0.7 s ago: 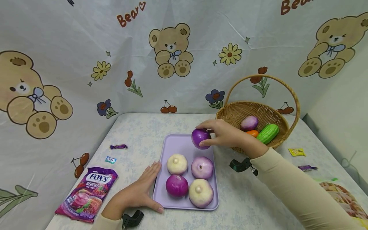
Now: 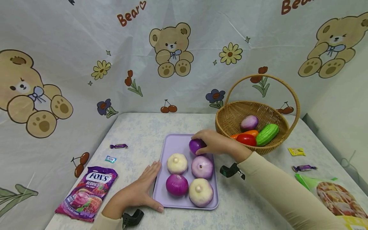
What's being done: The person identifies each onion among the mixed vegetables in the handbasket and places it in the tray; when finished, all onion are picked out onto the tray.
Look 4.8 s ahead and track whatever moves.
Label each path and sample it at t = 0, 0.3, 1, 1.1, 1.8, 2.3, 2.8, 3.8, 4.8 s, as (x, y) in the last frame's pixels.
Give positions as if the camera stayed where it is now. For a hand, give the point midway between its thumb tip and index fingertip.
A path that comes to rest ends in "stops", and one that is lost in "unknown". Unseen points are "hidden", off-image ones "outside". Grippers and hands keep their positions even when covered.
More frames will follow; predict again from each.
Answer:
right hand: (196, 146) (198, 147) (197, 144) (197, 142) (215, 118) (230, 105) (244, 101) (247, 112) (250, 119)

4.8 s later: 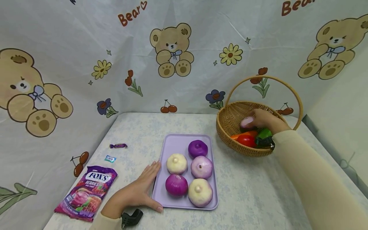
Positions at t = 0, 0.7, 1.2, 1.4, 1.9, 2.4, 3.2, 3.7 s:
pale purple onion: (248, 122) (248, 121) (246, 117) (244, 115) (229, 112) (210, 116) (182, 141) hidden
right hand: (250, 120) (251, 119) (248, 115) (245, 113) (231, 111) (212, 115) (183, 140) unknown

